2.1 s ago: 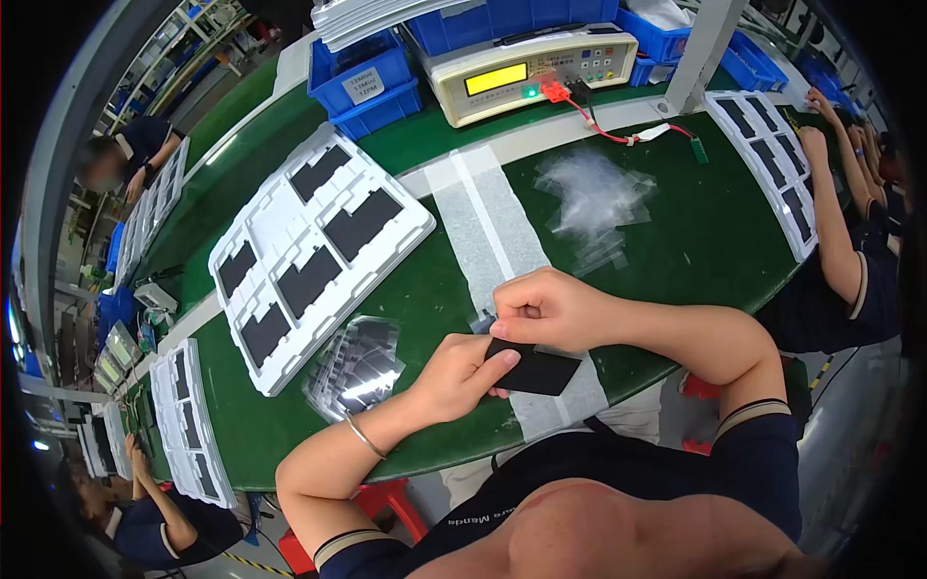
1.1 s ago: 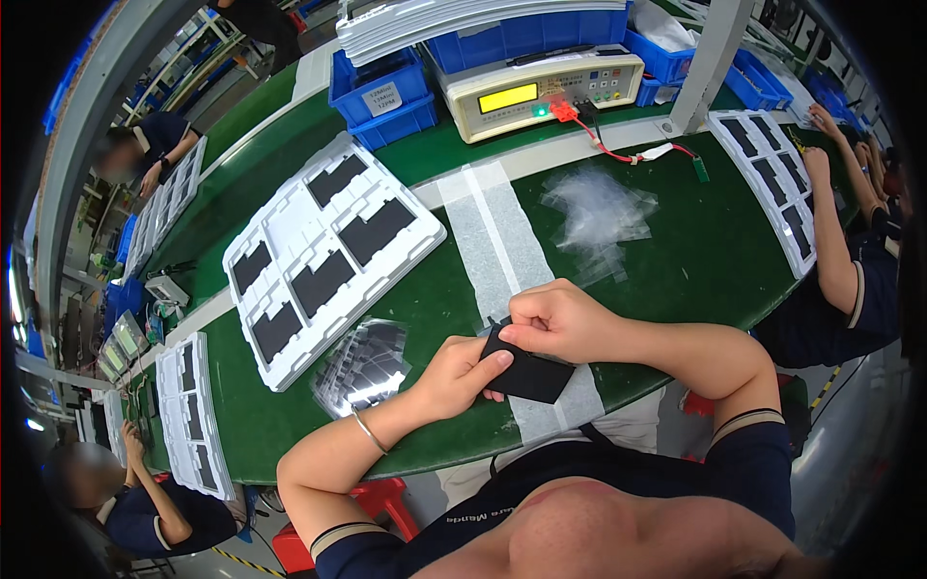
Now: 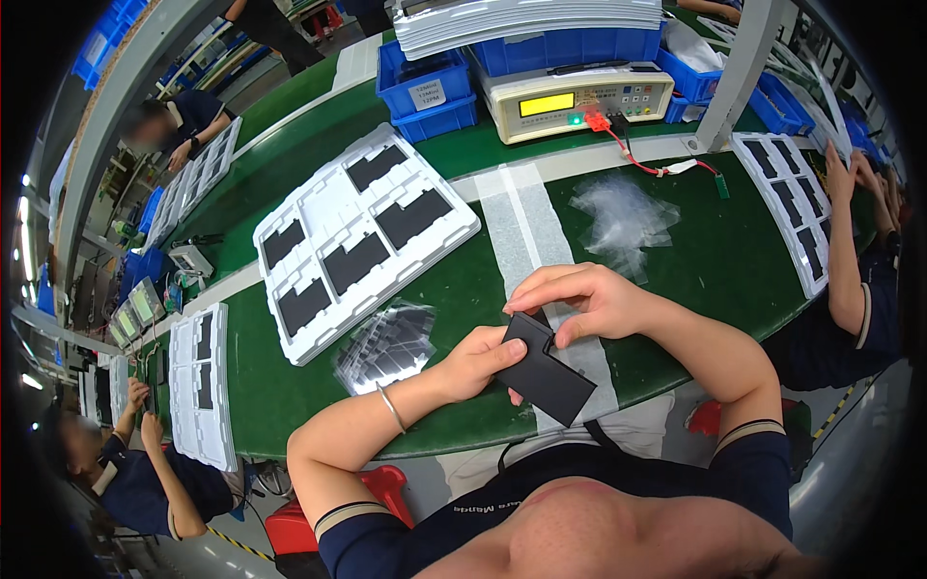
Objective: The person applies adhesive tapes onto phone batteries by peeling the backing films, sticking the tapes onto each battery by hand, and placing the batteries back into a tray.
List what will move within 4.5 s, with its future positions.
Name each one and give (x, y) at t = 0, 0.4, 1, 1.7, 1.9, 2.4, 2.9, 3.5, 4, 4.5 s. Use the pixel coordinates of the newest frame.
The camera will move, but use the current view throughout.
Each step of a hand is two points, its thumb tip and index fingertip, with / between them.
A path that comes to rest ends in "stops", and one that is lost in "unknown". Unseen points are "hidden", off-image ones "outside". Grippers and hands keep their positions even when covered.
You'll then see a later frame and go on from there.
black L-shaped phone battery: (545, 373) (544, 375) (543, 356) (545, 348) (543, 347) (546, 351) (537, 310) (534, 320) (532, 314) (586, 296)
left hand: (520, 339)/(542, 359) (519, 335)/(545, 356) (517, 324)/(534, 345) (525, 327)/(535, 344) (526, 329)/(533, 346) (520, 325)/(534, 344) (511, 306)/(536, 309) (511, 311)/(537, 321) (509, 311)/(531, 314) (525, 395)/(537, 340)
right hand: (556, 351)/(515, 309) (547, 341)/(518, 310) (545, 324)/(552, 324) (538, 319)/(566, 323) (538, 319)/(565, 324) (542, 321)/(559, 321) (549, 290)/(528, 245) (547, 312)/(521, 281) (563, 306)/(550, 277) (612, 348)/(604, 322)

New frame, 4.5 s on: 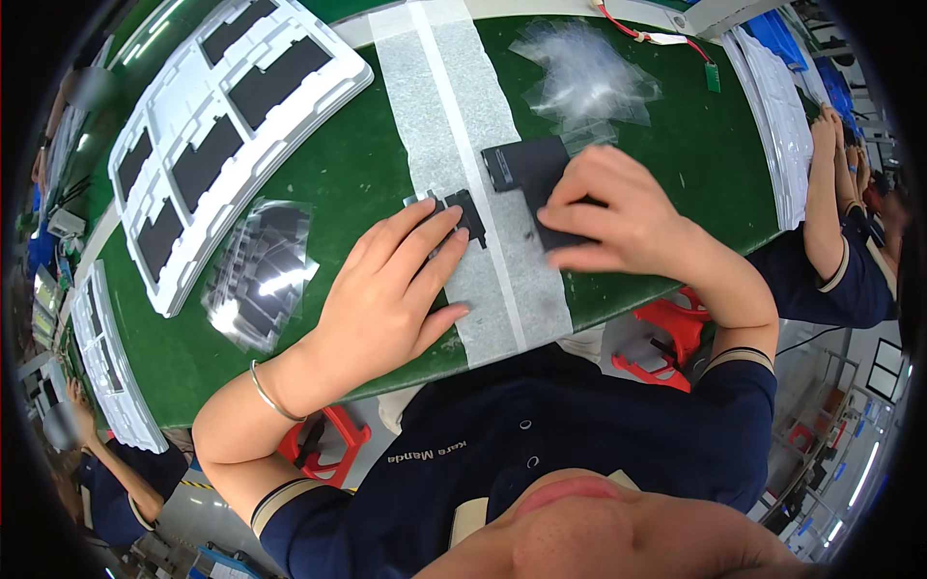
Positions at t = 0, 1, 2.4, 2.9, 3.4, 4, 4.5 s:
black L-shaped phone battery: (542, 185) (535, 229) stops
black adhesive tape piece on clear film: (463, 217) (470, 244) (452, 247) (450, 248) (451, 249) (457, 248) (421, 239)
clear backing film with black patch: hidden (446, 234) (466, 222) (462, 221) (462, 222) (464, 227) (458, 221)
left hand: (449, 312)/(462, 239) (440, 254)/(439, 203) (445, 244)/(460, 203) (445, 239)/(461, 198) (444, 242)/(462, 202) (448, 245)/(463, 205) (447, 229)/(445, 217)
right hand: (567, 251)/(560, 218) (553, 151)/(559, 140) (483, 201)/(532, 195) (483, 201)/(529, 193) (481, 206)/(526, 198) (475, 209)/(508, 203) (472, 219)/(519, 181)

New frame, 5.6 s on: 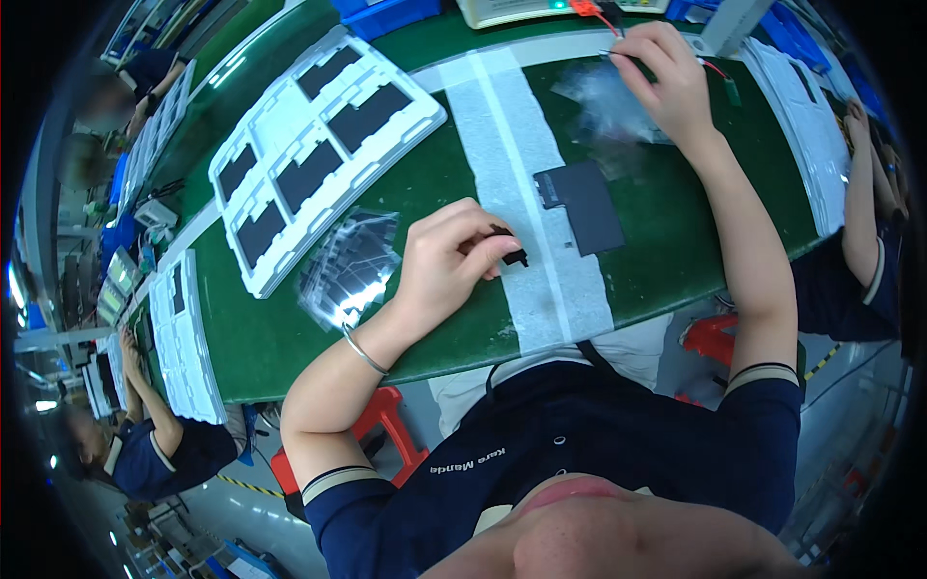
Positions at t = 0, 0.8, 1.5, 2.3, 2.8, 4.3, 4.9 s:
black L-shaped phone battery: (582, 203) (582, 203) (582, 203) (582, 203) (584, 208) (588, 253) (587, 254)
black adhesive tape piece on clear film: (508, 249) (518, 243) (502, 249) (512, 210) (519, 220) hidden (535, 253)
clear backing film with black patch: (604, 58) (608, 96) stops
left hand: (512, 243)/(500, 240) (504, 239)/(495, 233) (485, 220)/(493, 220) (487, 200)/(480, 195) (493, 266)/(501, 217) unknown
right hand: (612, 60)/(614, 54) (516, 205)/(508, 181) (527, 251)/(504, 248) (597, 109)/(595, 98) (615, 264)/(568, 176) (621, 305)/(565, 236) (618, 306)/(566, 237)

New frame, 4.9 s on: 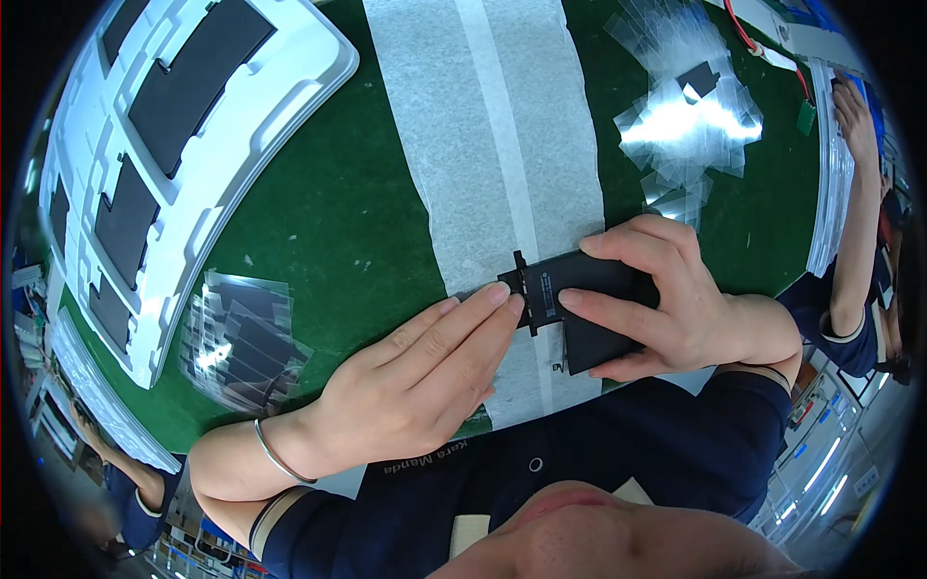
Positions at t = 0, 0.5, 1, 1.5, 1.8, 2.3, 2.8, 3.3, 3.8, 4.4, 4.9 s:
black L-shaped phone battery: (591, 303) (590, 302) (589, 299) (587, 296) (580, 289) (500, 444) (462, 383) (482, 383) (521, 430) (528, 431) (548, 451)
black adhesive tape piece on clear film: (517, 291) (516, 289) (515, 288) (515, 281) (508, 268) (551, 442) (522, 425) (500, 377) (568, 447) (557, 462) (599, 468)
left hand: (471, 381)/(488, 330) (473, 379)/(490, 330) (471, 379)/(491, 325) (465, 377)/(491, 322) (475, 363)/(504, 317) (500, 468)/(377, 427) (475, 414)/(413, 391) (476, 425)/(392, 386) (505, 465)/(491, 485) (514, 458)/(513, 500) (544, 464)/(501, 558)

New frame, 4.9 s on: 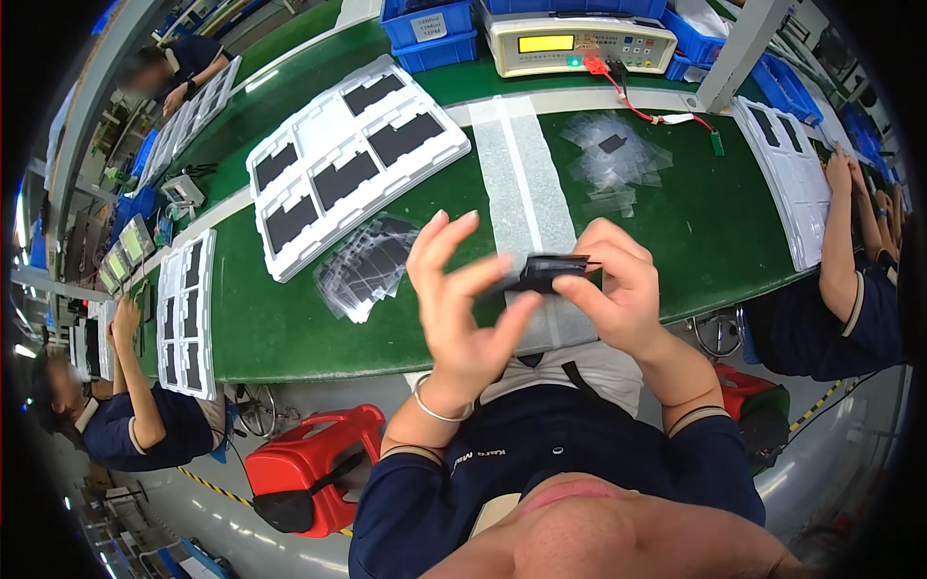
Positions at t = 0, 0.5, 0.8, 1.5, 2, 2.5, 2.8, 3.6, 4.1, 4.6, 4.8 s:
black L-shaped phone battery: (533, 276) (504, 304) (500, 306) (494, 281) (498, 289) (498, 289) (492, 297) (480, 289) (476, 293) (474, 284) (483, 283)
black adhesive tape piece on clear film: (558, 263) (525, 284) (526, 290) (506, 235) (545, 254) (536, 251) (524, 264) (514, 251) (502, 264) (502, 244) (513, 252)
left hand: (533, 294)/(487, 237) (497, 315)/(470, 260) (500, 314)/(477, 275) (501, 293)/(447, 283) (483, 312)/(448, 230) (483, 301)/(492, 265) (473, 308)/(487, 273) (439, 294)/(465, 265) (443, 309)/(456, 273) (436, 286)/(455, 260) (453, 287)/(465, 261)
right hand: (553, 287)/(562, 272) (555, 293)/(557, 272) (554, 290)/(560, 276) (530, 298)/(533, 223) (550, 271)/(565, 269) (536, 266)/(531, 243) (534, 281)/(522, 249) (532, 295)/(544, 247) (527, 257)/(536, 255) (515, 212)/(515, 244) (494, 243)/(507, 249)

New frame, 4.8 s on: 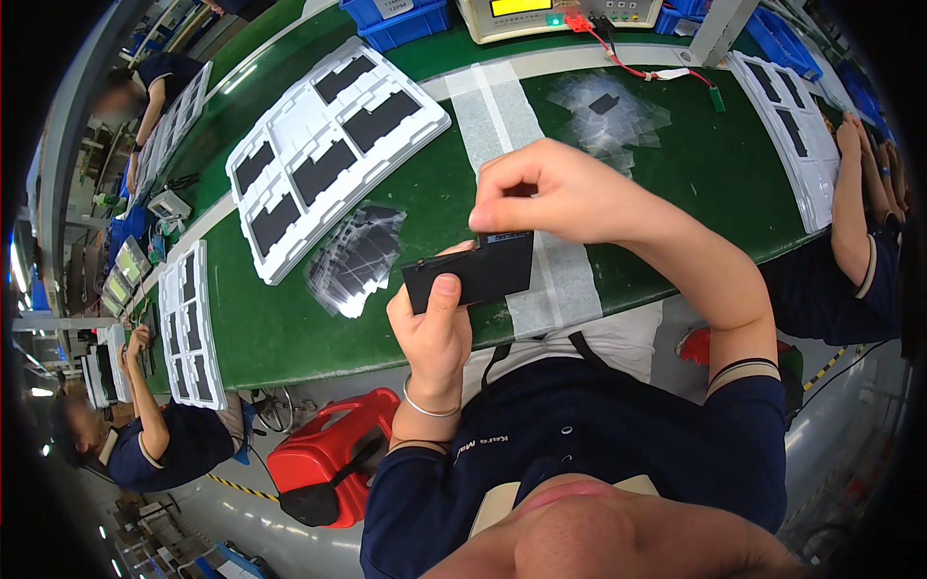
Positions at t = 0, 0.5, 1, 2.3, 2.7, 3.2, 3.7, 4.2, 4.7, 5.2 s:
black L-shaped phone battery: (472, 271) (454, 258) (312, 192) (291, 121) stops
clear sheet with several black tapes: hidden hidden hidden (369, 239) (379, 241) (474, 279) (487, 215) (501, 251) (500, 238) (500, 238)
left hand: (440, 279)/(451, 248) (424, 262)/(432, 228) (301, 198)/(309, 204) (367, 252)/(344, 234) (368, 237)/(364, 227) (489, 257)/(482, 243) (487, 226)/(487, 212) (508, 240)/(506, 225) (237, 158)/(235, 156) (210, 167)/(210, 168)
right hand: (478, 228)/(494, 232) (478, 211)/(495, 217) (479, 269)/(468, 240) (494, 286)/(490, 281) (488, 259)/(485, 250) (489, 242)/(517, 220) (491, 224)/(516, 205) (544, 137)/(548, 131) (563, 116)/(560, 90) (541, 148)/(531, 124)

